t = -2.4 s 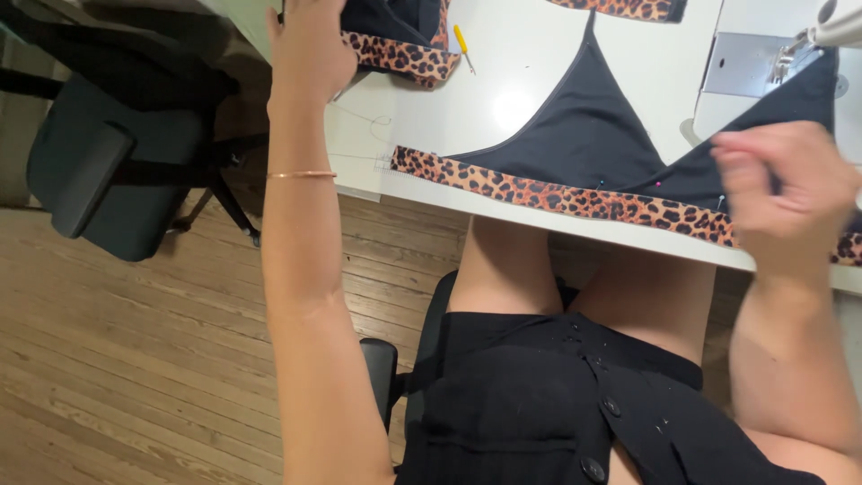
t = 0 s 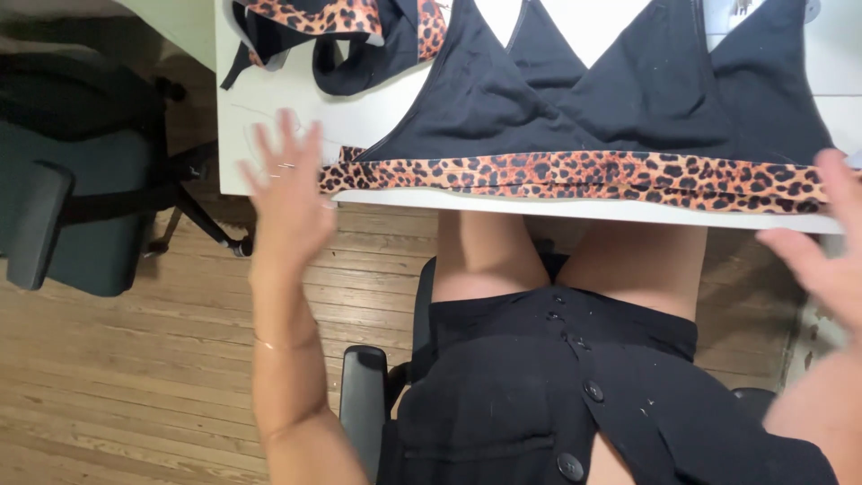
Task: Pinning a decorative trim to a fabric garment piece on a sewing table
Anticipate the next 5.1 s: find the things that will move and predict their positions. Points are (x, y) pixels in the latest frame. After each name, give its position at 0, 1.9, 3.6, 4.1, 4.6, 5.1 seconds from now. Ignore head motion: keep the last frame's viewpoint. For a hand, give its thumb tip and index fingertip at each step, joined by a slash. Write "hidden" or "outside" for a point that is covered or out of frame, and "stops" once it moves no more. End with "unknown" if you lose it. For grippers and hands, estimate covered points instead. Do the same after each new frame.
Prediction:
black bikini top with leopard band: (586, 128) (641, 123) (644, 125) (633, 122) (367, 7) outside
left hand: (314, 203)/(327, 119) (385, 137)/(386, 132) (386, 138)/(385, 132) (431, 105)/(427, 73) outside (532, 188)/(553, 135)

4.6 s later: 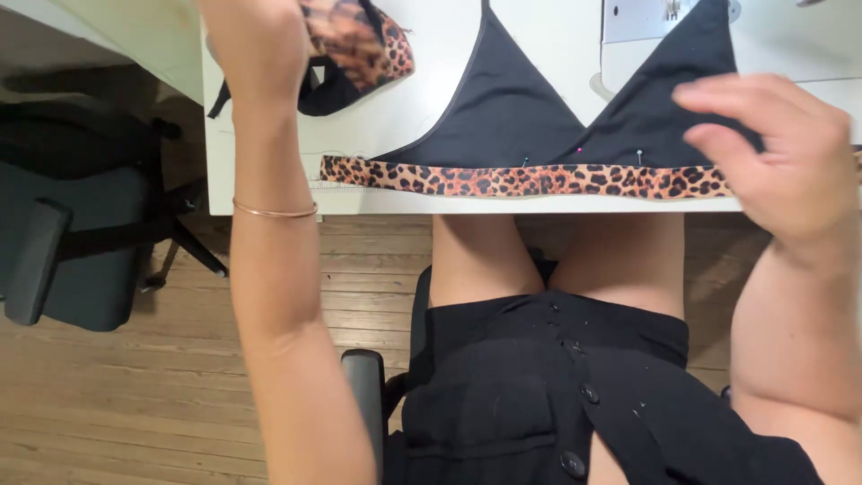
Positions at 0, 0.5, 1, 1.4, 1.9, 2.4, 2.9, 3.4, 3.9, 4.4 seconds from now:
black bikini top with pinned leopard trim: (579, 159) (579, 159) (586, 178) (590, 143) (594, 150) (590, 139) (588, 135) (586, 182) (583, 178) (577, 176)
black bikini top with leopard band: (337, 38) (366, 26) stops
left hand: (325, 15)/(349, 3) (500, 191)/(513, 140) (485, 196)/(507, 196) (485, 138)/(485, 152) (543, 168)/(577, 119) (568, 125)/(560, 134) (583, 149)/(568, 121) (559, 205)/(553, 202) (546, 253)/(565, 192) (521, 247)/(548, 164)
right hand: (687, 121)/(683, 102) (658, 194)/(666, 157) (691, 194)/(666, 198) (684, 139)/(686, 143) (686, 135)/(685, 135) (601, 155)/(614, 123) (589, 162)/(620, 135) (625, 203)/(642, 204) (594, 270)/(610, 204) (689, 183)/(658, 191)

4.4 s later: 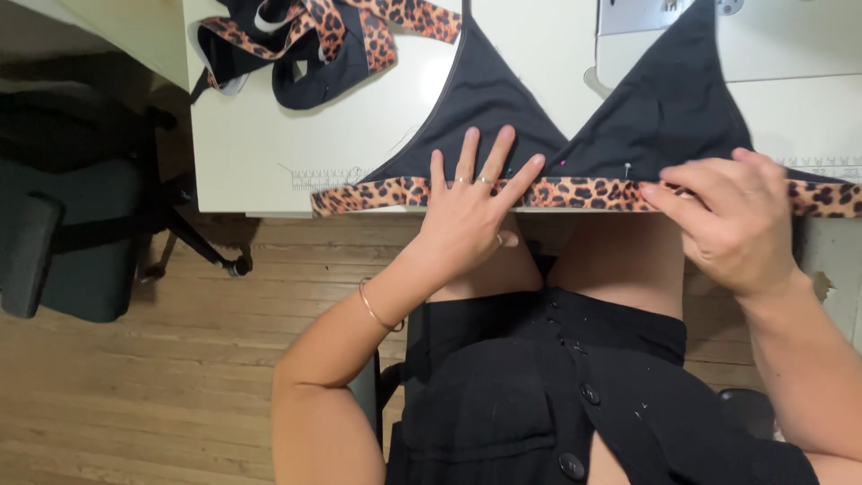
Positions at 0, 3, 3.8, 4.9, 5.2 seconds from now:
black bikini top with pinned leopard trim: (566, 172) (573, 158) (596, 160) (574, 158) (574, 158)
black bikini top with leopard band: (350, 16) outside (369, 64) stops
black bikini top with leopard band: (276, 54) outside (262, 23) stops
yellow seam ripper: hidden hidden (669, 148) (697, 146) (695, 146)
left hand: (511, 242)/(538, 158) outside (574, 164)/(598, 135) (596, 253)/(629, 195) (593, 256)/(629, 200)
right hand: (682, 181)/(650, 188) (354, 63)/(338, 51) (661, 146)/(665, 145) (704, 136)/(687, 140) (700, 140)/(685, 142)

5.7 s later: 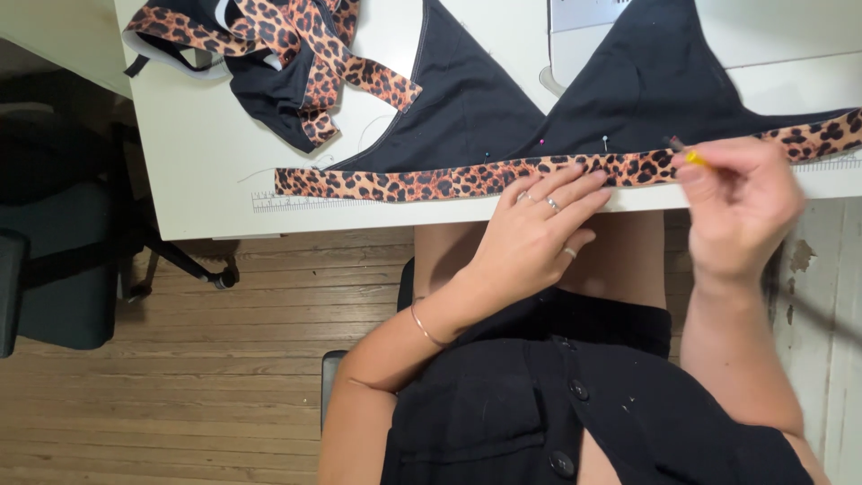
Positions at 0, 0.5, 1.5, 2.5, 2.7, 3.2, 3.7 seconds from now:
black bikini top with pinned leopard trim: (544, 152) (544, 152) (544, 152) (544, 152) (544, 152) (544, 148) (558, 177)
yellow seam ripper: (692, 158) (689, 161) (681, 163) (674, 167) (674, 167) (704, 194) (677, 221)
left hand: (585, 232)/(608, 192) (544, 231)/(564, 227) (424, 196)/(437, 181) (424, 196)/(438, 181) (424, 197)/(437, 181) (585, 211)/(611, 163) (569, 223)/(570, 210)
right hand: (683, 156)/(700, 157) (685, 163)/(687, 153) (676, 165)/(680, 155) (665, 167)/(673, 159) (667, 168)/(672, 160) (697, 192)/(673, 191) (651, 209)/(669, 220)

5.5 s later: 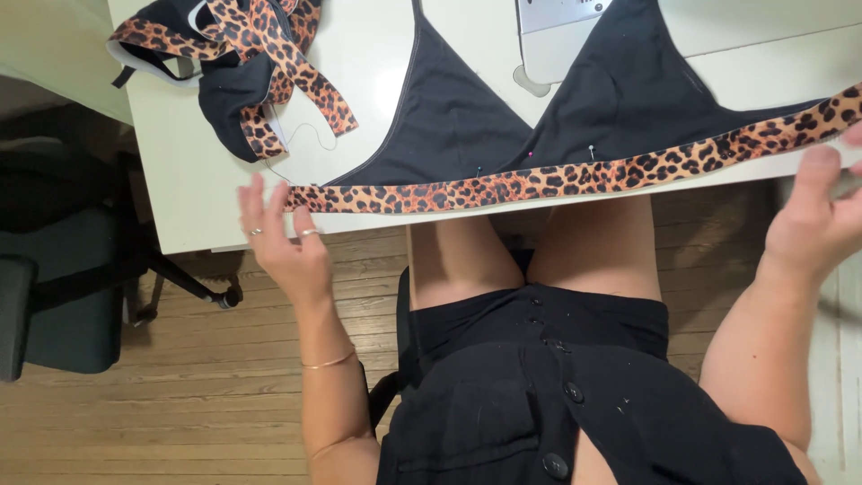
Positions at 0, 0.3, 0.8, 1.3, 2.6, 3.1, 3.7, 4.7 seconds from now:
black bikini top with pinned leopard trim: (533, 162) (533, 162) (549, 165) (573, 145) (553, 150) (551, 156) stops
yellow seam ripper: hidden (806, 185) (665, 206) (684, 113) (638, 144) (621, 164) (626, 167) (617, 167)
left hand: (301, 215)/(291, 185) (520, 222)/(543, 207) (572, 186)/(591, 188) (597, 165)/(573, 164) (555, 143)/(585, 107) (559, 144)/(595, 128) (561, 144)/(596, 123) (560, 145)/(597, 120)

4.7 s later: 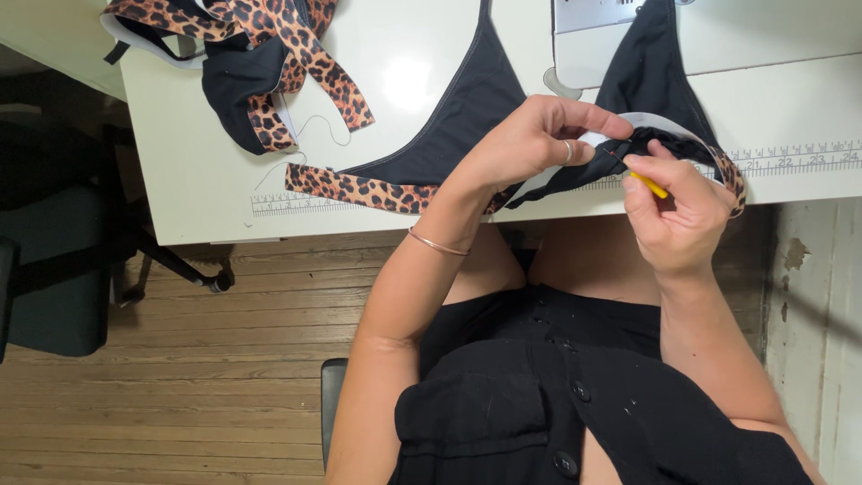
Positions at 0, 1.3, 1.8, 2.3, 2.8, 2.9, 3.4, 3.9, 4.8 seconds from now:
yellow seam ripper: (644, 181) (656, 180) (659, 181) (656, 178) (651, 175) (653, 175) (656, 176) (655, 176) (638, 161)
right hand: (636, 174)/(633, 163) (648, 174)/(640, 164) (648, 175)/(643, 165) (646, 173)/(639, 164) (641, 169)/(636, 161) (643, 170)/(637, 162) (647, 169)/(641, 161) (646, 169)/(640, 161) (625, 159)/(636, 133)

